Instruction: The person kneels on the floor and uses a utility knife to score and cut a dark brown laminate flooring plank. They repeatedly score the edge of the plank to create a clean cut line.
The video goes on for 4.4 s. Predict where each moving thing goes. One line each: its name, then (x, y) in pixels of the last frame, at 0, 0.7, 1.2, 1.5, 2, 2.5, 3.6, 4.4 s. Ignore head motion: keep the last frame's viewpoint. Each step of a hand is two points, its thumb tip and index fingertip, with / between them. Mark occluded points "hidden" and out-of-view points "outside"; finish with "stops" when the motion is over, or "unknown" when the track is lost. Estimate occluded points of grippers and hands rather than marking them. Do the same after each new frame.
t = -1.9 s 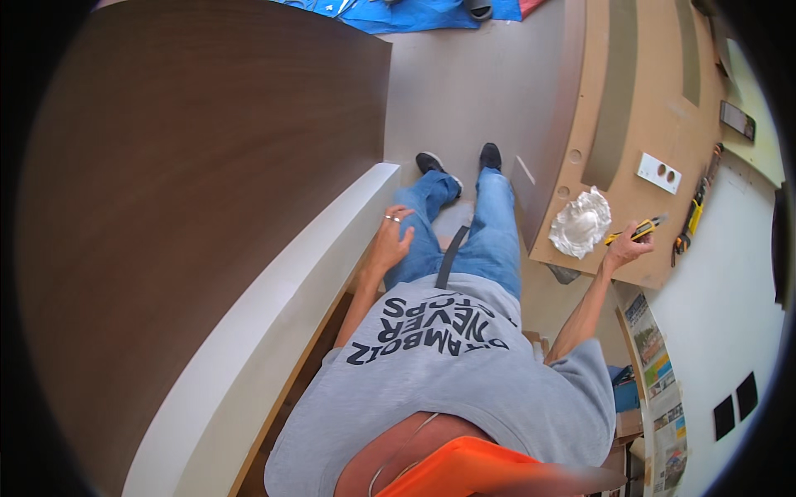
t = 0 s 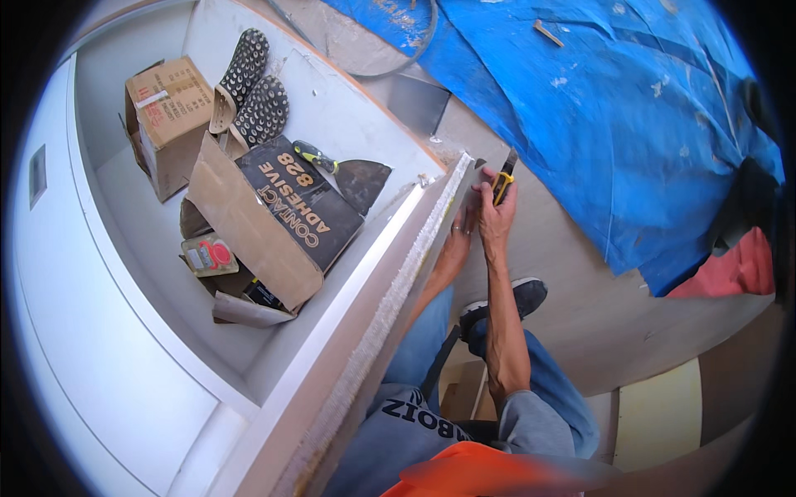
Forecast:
yellow and black utility knife: (504, 180) (493, 200) (481, 203) (480, 200) (479, 204) (476, 198) (470, 178) (460, 169)
left hand: (467, 238)/(463, 208) (449, 226)/(454, 207) (461, 125)/(456, 116) (462, 125)/(459, 116) (464, 131)/(462, 121) (465, 130)/(464, 120) (464, 124)/(462, 118) (463, 122)/(462, 116)
right hand: (487, 184)/(492, 176) (476, 201)/(482, 192) (458, 185)/(465, 179) (456, 180)/(464, 176) (460, 183)/(462, 178) (454, 178)/(456, 175) (445, 160)/(445, 156) (430, 151)/(435, 146)

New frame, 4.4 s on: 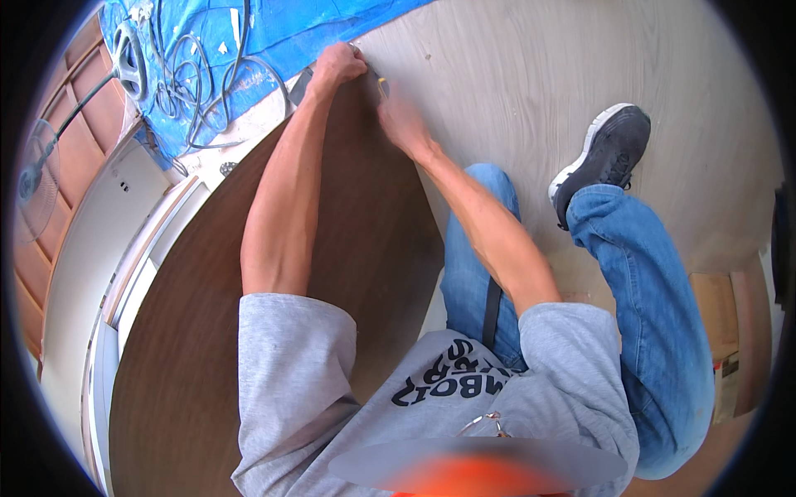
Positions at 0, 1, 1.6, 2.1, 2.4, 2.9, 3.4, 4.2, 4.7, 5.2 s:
yellow and black utility knife: (383, 91) (390, 97) (388, 92) (390, 87) (390, 91) (388, 87) (389, 90) (425, 89) (473, 77) (395, 83)
right hand: (374, 107)/(382, 101) (386, 111)/(396, 104) (388, 103)/(397, 100) (388, 98)/(399, 95) (389, 102)/(399, 98) (383, 100)/(394, 93) (386, 105)/(394, 95) (422, 100)/(431, 88) (477, 91)/(485, 71) (397, 96)/(405, 87)

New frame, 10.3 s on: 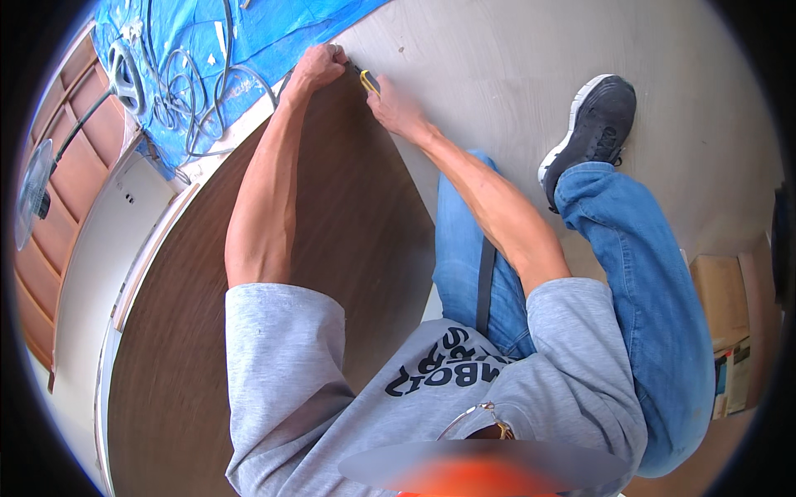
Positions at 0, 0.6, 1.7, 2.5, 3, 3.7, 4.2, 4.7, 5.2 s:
yellow and black utility knife: (368, 82) (382, 92) (447, 57) (447, 57) (447, 57) (414, 72) (386, 84) stops
left hand: (341, 67)/(340, 61) (341, 68)/(344, 62) (344, 60)/(353, 58) (341, 65)/(354, 60) (339, 60)/(343, 54) (425, 154)/(416, 140) (433, 162)/(415, 140) (436, 171)/(419, 147) (443, 185)/(423, 159)
right hand: (372, 97)/(380, 90) (384, 102)/(391, 95) (375, 88)/(368, 77) (379, 97)/(378, 80) (432, 43)/(421, 24) (414, 78)/(420, 68) (384, 92)/(393, 81) stops

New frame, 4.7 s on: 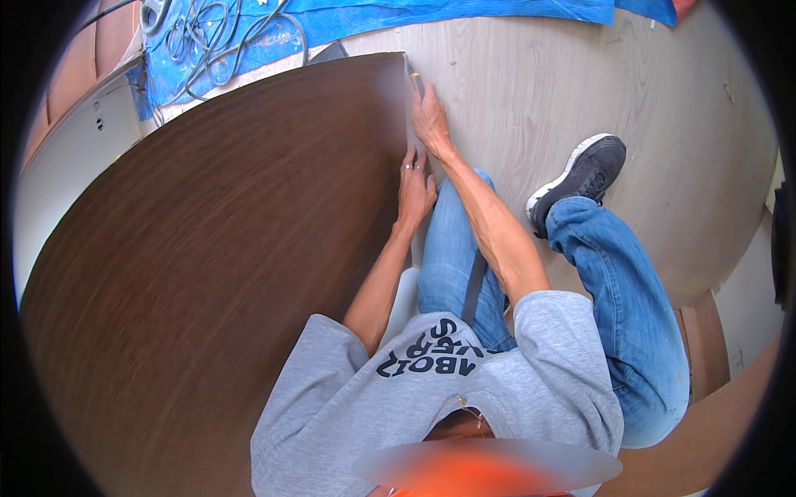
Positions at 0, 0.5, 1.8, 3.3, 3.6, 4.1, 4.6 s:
yellow and black utility knife: (418, 87) (419, 88) (415, 89) (447, 132) (403, 122) (224, 363) (230, 402)
left hand: (430, 180)/(421, 154) (432, 195)/(421, 166) (433, 198)/(420, 167) (429, 183)/(425, 156) (371, 139)/(407, 115) (219, 385)/(265, 316) (213, 401)/(251, 390)
right hand: (414, 92)/(421, 85) (416, 92)/(423, 85) (412, 98)/(422, 92) (437, 118)/(422, 109) (395, 94)/(388, 106) (221, 422)/(226, 351) outside

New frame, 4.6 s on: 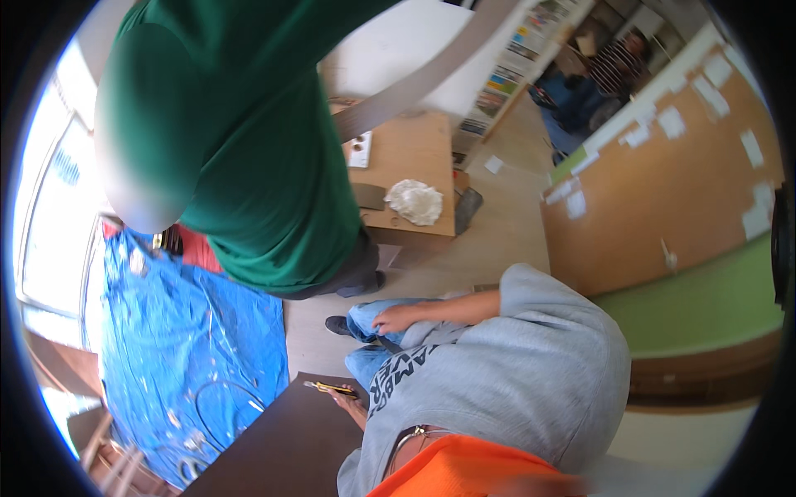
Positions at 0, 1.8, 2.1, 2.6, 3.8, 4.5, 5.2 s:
yellow and black utility knife: (335, 389) (356, 344) (380, 285) (399, 251) (407, 147) stops
black and orange utility knife: hidden (341, 99) (341, 99) (341, 99) (341, 99) (318, 107) (296, 193)
left hand: (325, 385)/(334, 382) (357, 352)/(355, 352) (382, 298)/(379, 291) (396, 251)/(398, 245) (338, 116)/(341, 107) (311, 114)/(322, 119) (298, 202)/(311, 200)
right hand: (380, 335)/(371, 329) (488, 355)/(487, 355) (483, 333)/(483, 331) (413, 253)/(409, 264) (420, 159)/(423, 158) (345, 124)/(343, 126) (313, 204)/(310, 208)

